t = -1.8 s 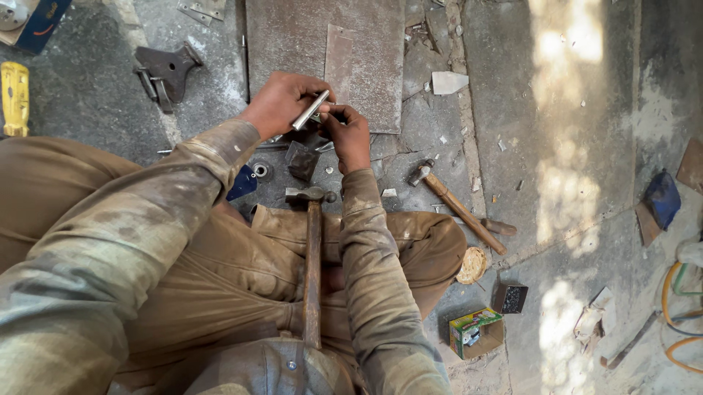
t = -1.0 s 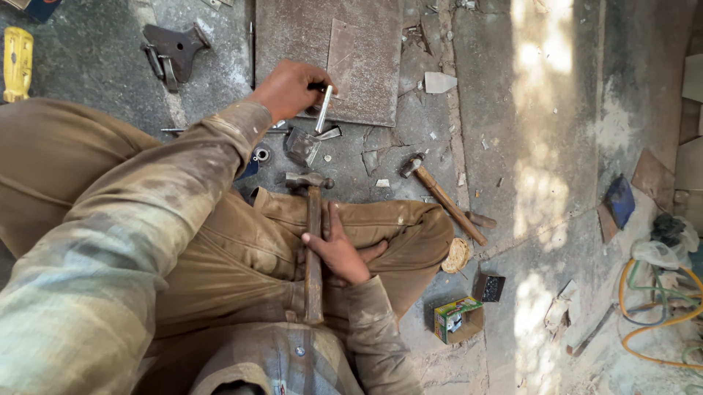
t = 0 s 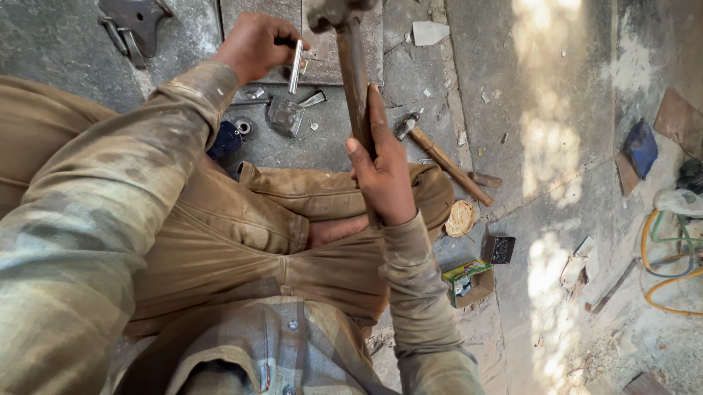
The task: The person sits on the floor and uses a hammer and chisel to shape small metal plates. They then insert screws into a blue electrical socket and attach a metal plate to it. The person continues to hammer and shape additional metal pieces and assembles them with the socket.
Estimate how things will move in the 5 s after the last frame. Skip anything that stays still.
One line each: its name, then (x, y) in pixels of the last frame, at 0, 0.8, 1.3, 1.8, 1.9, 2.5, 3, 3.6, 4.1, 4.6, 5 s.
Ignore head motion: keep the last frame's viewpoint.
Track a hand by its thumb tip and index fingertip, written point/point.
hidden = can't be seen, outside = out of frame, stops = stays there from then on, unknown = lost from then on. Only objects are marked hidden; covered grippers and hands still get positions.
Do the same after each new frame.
large dark-handled hammer: (355, 90) (309, 209) (309, 209) (309, 209) (309, 209) (309, 209) (309, 209) (309, 209) (304, 205) (341, 157) (323, 90)
chrome lever handle: (295, 66) (313, 56) (324, 97) (272, 7) (276, 6) (287, 33) outside (273, 42) (280, 51) (284, 66) (287, 73)
small brass latch plate: (303, 67) (332, 83) (343, 100) (306, 25) (303, 24) (294, 57) (290, 55) (287, 59) (290, 60) hidden hidden
short steel pipe piece: hidden (348, 105) (354, 105) (340, 100) (334, 94) (306, 68) (297, 62) (301, 63) hidden hidden hidden
left hand: (301, 54)/(306, 43) (328, 92)/(331, 75) (346, 105)/(344, 89) (314, 38)/(312, 18) (310, 48)/(307, 23) (288, 46)/(286, 37) outside (284, 33)/(290, 20) (273, 36)/(291, 33) (280, 49)/(294, 43) (281, 50)/(292, 41)
right hand: (351, 144)/(377, 91) (340, 112)/(360, 83) (366, 100)/(344, 96) (347, 104)/(339, 91) (323, 105)/(335, 81) (296, 78)/(307, 42) (298, 66)/(304, 50) (299, 76)/(304, 55) (293, 207)/(318, 168) (328, 184)/(354, 140) (328, 140)/(343, 80)

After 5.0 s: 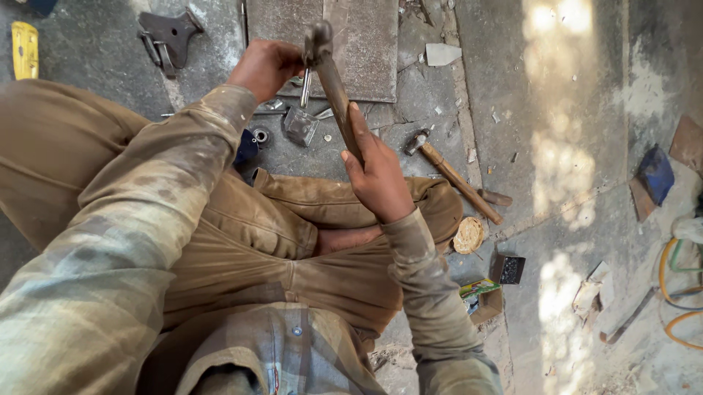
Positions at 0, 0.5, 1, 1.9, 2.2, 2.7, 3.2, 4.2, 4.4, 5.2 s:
large dark-handled hammer: (339, 104) (344, 86) (344, 99) (334, 95) (335, 97) (315, 221) stops
chrome lever handle: (305, 87) (302, 78) (295, 78) (292, 80) (292, 78) (309, 118) (271, 98) (314, 158) (318, 164) hidden
small brass latch plate: hidden hidden (304, 69) hidden hidden hidden (302, 125) (345, 151) (336, 153) hidden
left hand: (301, 64)/(312, 57) (298, 61)/(309, 52) (290, 53)/(299, 48) (290, 58)/(299, 48) (291, 58)/(302, 47) (337, 114)/(341, 117) (300, 96)/(305, 104) (337, 147)/(336, 132) (323, 144)/(333, 128) (291, 114)/(286, 108)
right hand: (342, 153)/(360, 96) (351, 149)/(368, 94) (357, 153)/(370, 98) (349, 148)/(365, 96) (344, 149)/(365, 105) (346, 206)/(372, 175) (299, 137)/(311, 127) (326, 151)/(345, 135) (326, 156)/(342, 133) (433, 158)/(448, 150)

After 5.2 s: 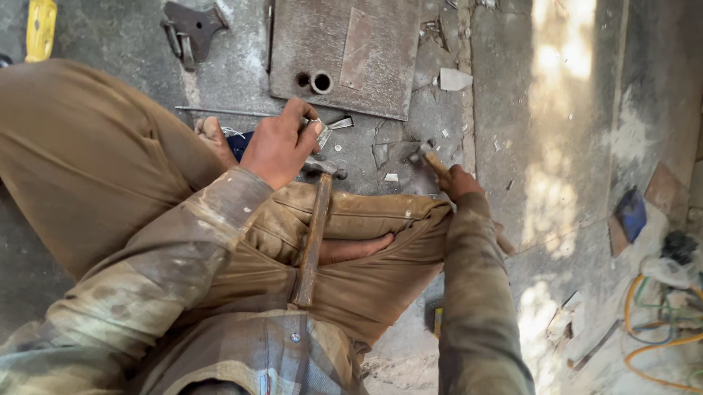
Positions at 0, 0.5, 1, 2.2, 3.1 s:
small light-handled hammer: (459, 193) (380, 207) (361, 207) (415, 193) (415, 193)
chrome lever handle: hidden hidden hidden (137, 45) (134, 102)
small brass latch plate: hidden hidden hidden (302, 149) (358, 270)
left hand: (316, 124)/(311, 118) (316, 110)/(304, 110) (308, 108)/(298, 110) (151, 32)/(161, 23) (345, 297)/(376, 263)
right hand: (438, 181)/(452, 175) (364, 223)/(387, 181) (356, 216)/(378, 178) (305, 158)/(298, 147) (365, 276)/(351, 248)

